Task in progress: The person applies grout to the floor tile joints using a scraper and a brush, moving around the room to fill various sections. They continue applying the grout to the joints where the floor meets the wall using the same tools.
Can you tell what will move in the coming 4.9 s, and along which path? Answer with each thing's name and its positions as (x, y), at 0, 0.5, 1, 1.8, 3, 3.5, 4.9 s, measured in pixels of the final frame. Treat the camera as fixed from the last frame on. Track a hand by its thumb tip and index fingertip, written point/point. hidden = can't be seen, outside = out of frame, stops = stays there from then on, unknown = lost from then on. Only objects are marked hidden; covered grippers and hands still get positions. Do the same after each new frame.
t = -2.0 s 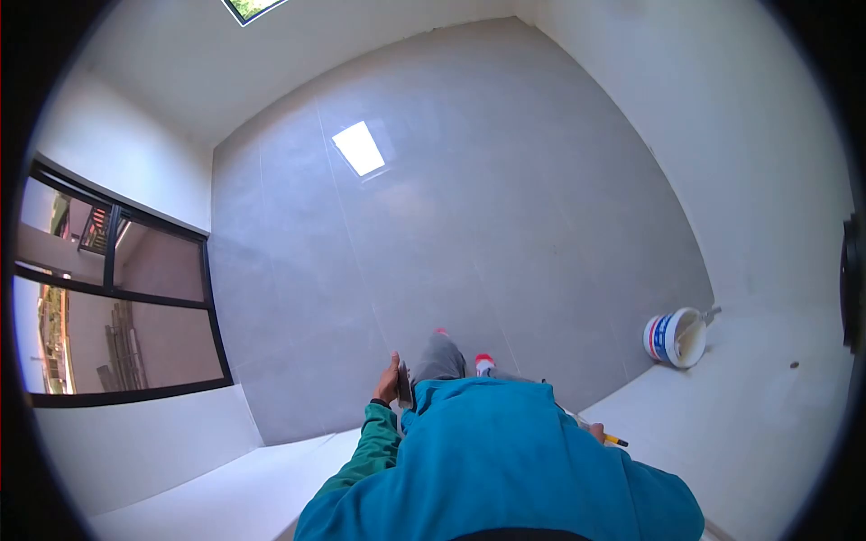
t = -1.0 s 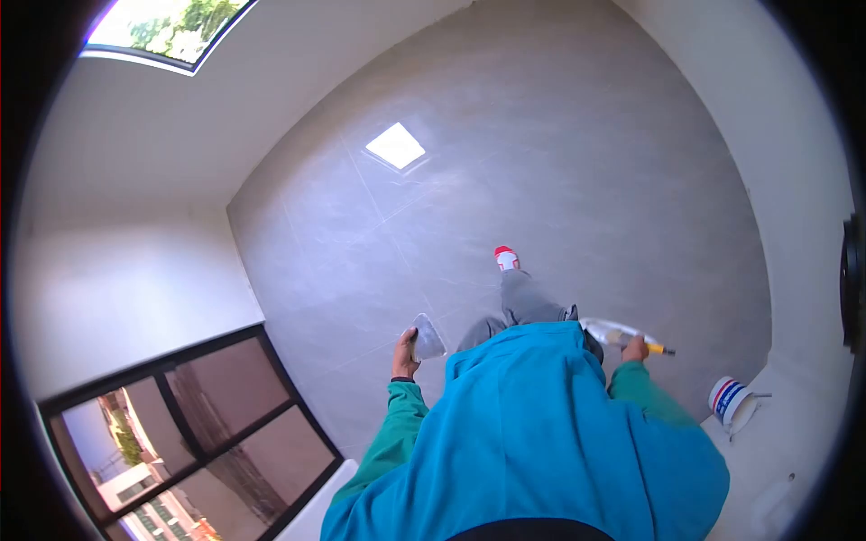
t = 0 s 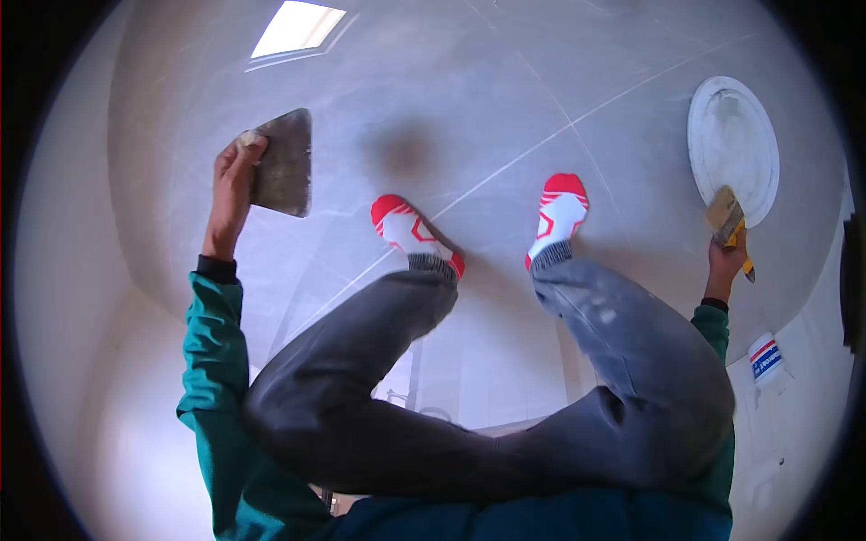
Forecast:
metal scraper with wooden grip: (279, 162) (183, 229) (209, 314) (219, 301) (211, 291) (224, 291) (210, 375)
yellow-handled paintbrush: (731, 230) (518, 242) (531, 138) (650, 83) (559, 232) (648, 318) outside
left hand: (257, 137)/(268, 143) (143, 239)/(155, 222) (173, 325)/(181, 308) (180, 317)/(186, 293) (177, 306)/(184, 281) (182, 300)/(190, 283) (180, 391)/(197, 397)
right hand: (744, 228)/(737, 215) (495, 264)/(499, 244) (513, 159)/(510, 137) (640, 99)/(647, 77) (558, 222)/(547, 220) (640, 307)/(652, 297) outside

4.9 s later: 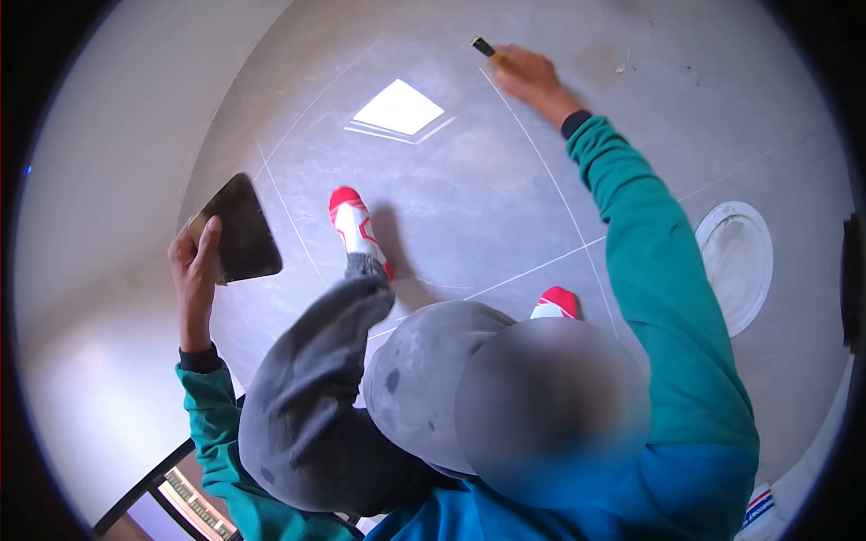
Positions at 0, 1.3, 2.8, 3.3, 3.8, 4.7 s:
metal scraper with wooden grip: (240, 233) (352, 144) (221, 247) (221, 232) (204, 229) (211, 220)
yellow-handled paintbrush: (492, 55) (439, 309) (217, 109) (210, 167) (214, 147) (268, 56)
left hand: (215, 220)/(217, 242) (348, 136)/(341, 138) (212, 248)/(219, 253) (213, 229)/(219, 238) (195, 227)/(200, 235) (203, 217)/(207, 227)
right hand: (502, 65)/(495, 52) (427, 318)/(428, 303) (217, 120)/(212, 112) (212, 169)/(208, 164) (213, 153)/(217, 146) (267, 66)/(262, 53)

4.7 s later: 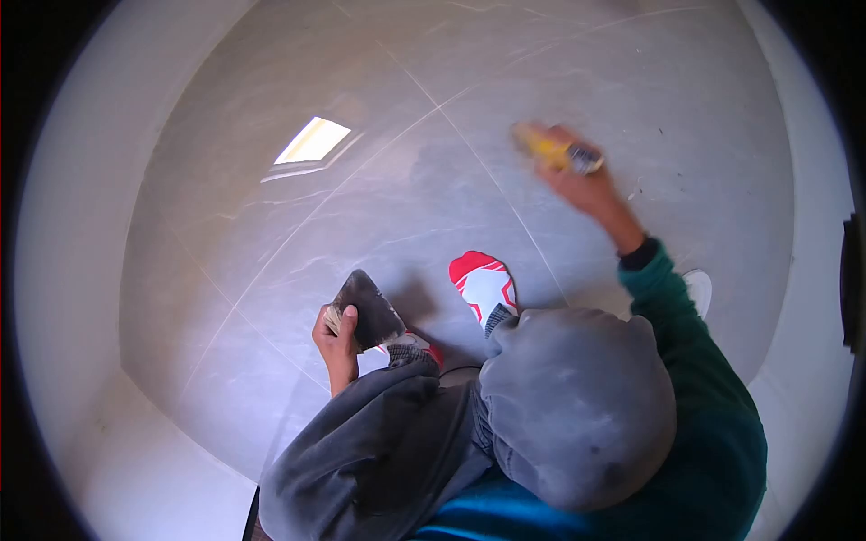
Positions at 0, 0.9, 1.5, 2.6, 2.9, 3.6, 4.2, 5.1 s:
metal scraper with wooden grip: (364, 311) (365, 306) (364, 307) (362, 309) (363, 309) (375, 313) (293, 240) (179, 221)
yellow-handled paintbrush: (552, 149) (430, 191) (465, 98) (634, 185) (631, 206) (651, 261) (579, 71) outside
left hand: (349, 306)/(348, 318) (352, 302)/(352, 313) (352, 302)/(350, 313) (348, 303)/(344, 317) (350, 302)/(343, 318) (364, 308)/(354, 322) (273, 237)/(284, 238) (170, 230)/(172, 238)
right hand: (545, 159)/(531, 131) (429, 203)/(404, 170) (443, 110)/(444, 81) (617, 187)/(625, 161) (622, 208)/(625, 184) (640, 258)/(647, 237) (556, 81)/(551, 60) outside

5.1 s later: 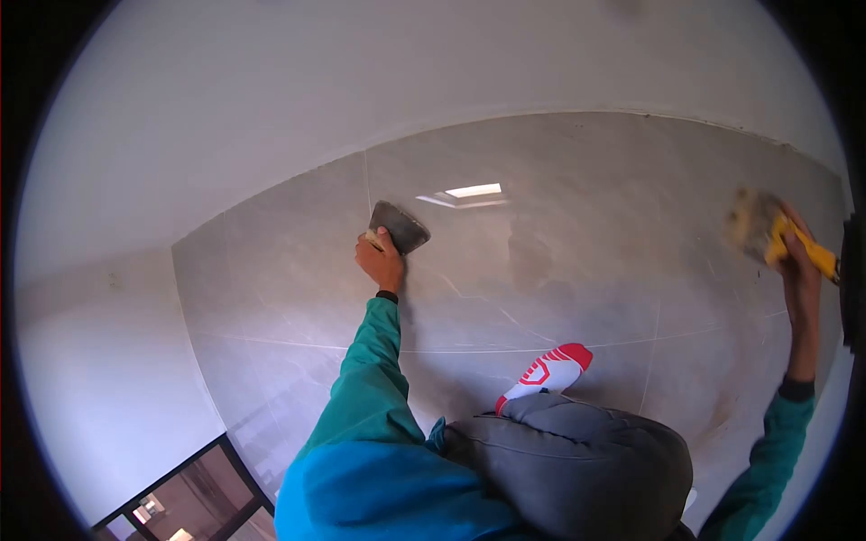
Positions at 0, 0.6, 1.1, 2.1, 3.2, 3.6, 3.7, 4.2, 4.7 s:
metal scraper with wooden grip: (396, 227) (410, 236) (408, 232) (509, 164) (436, 238) (536, 199) (633, 241) (470, 199) (554, 291)
yellow-handled paintbrush: (782, 237) (351, 173) (663, 160) (700, 213) (602, 224) (746, 305) (740, 292) (488, 294) (750, 258)
left hand: (382, 229)/(373, 234) (395, 235)/(380, 237) (400, 232)/(382, 236) (492, 167)/(507, 154) (433, 233)/(426, 238) (547, 199)/(533, 193) (641, 233)/(628, 222) (467, 187)/(460, 194) (547, 288)/(529, 283)
right hand: (789, 230)/(781, 207) (340, 187)/(336, 168) (658, 157)/(662, 153) (696, 211)/(699, 201) (590, 221)/(592, 210) (746, 292)/(748, 281) (751, 285)/(749, 270) (486, 302)/(483, 281) (748, 248)/(757, 239)

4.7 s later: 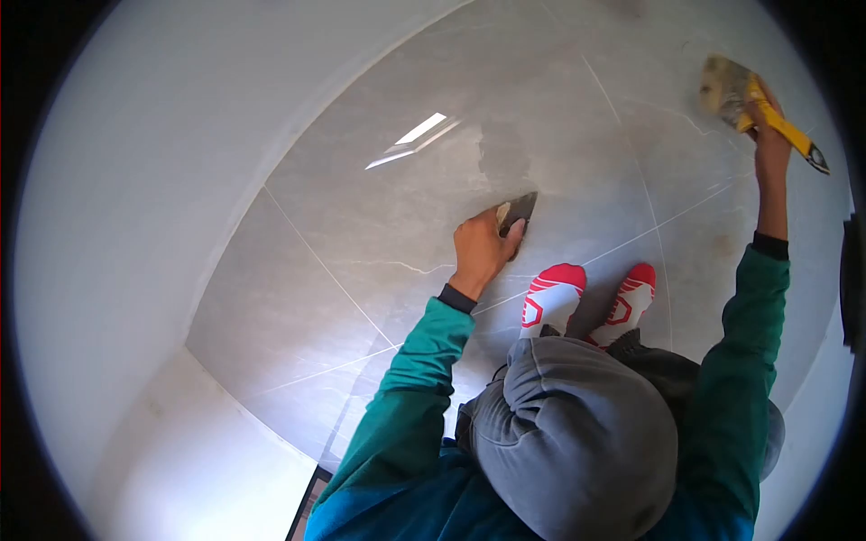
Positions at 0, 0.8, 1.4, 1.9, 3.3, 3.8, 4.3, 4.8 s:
metal scraper with wooden grip: (516, 219) (444, 97) (344, 151) (354, 149) stops
yellow-handled paintbrush: (755, 108) (714, 126) (714, 106) outside (635, 8) outside (592, 26) (571, 20)
left hand: (506, 220)/(483, 222) (446, 83)/(423, 96) (322, 153)/(333, 163) (319, 149)/(333, 170) (326, 147)/(337, 167) (328, 148)/(337, 167) (326, 148)/(335, 166) (329, 141)/(335, 158)
right hand: (749, 96)/(755, 81) (705, 133)/(690, 94) (699, 109)/(695, 74) outside (616, 11)/outside (569, 12)/outside (589, 44)/(572, 30) (579, 46)/(568, 30)

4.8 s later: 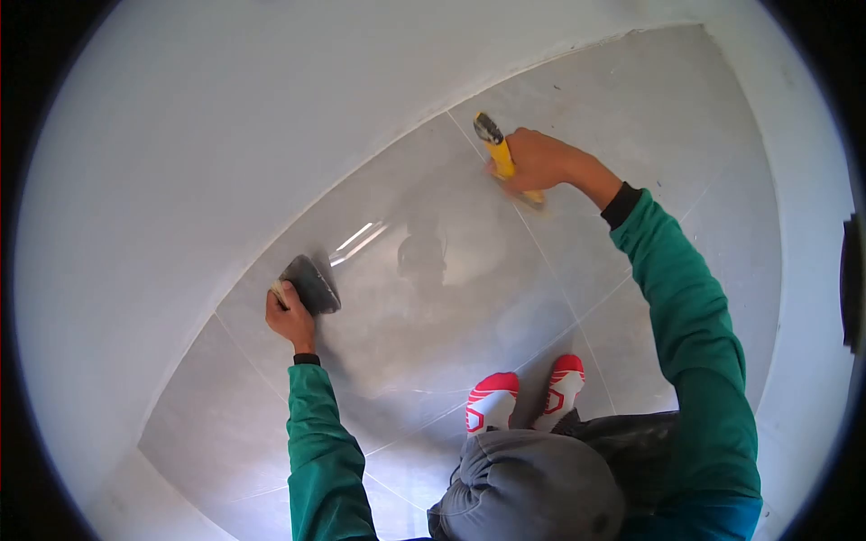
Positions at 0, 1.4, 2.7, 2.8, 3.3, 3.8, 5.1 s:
metal scraper with wooden grip: (309, 285) (310, 288) (315, 282) (365, 287) (556, 311) (532, 280) (581, 284)
yellow-handled paintbrush: (503, 160) (630, 308) (597, 343) (564, 361) (678, 318) (615, 336) (681, 299)
left hand: (284, 277)/(289, 291) (288, 282)/(289, 286) (299, 274)/(293, 282) (363, 274)/(346, 276) (560, 319)/(551, 299) (542, 276)/(521, 265) (596, 272)/(573, 267)
right hand: (509, 187)/(499, 169) (620, 321)/(614, 297) (589, 349)/(592, 326) (563, 370)/(552, 348) (669, 319)/(669, 297) (605, 350)/(607, 323) (673, 304)/(678, 285)

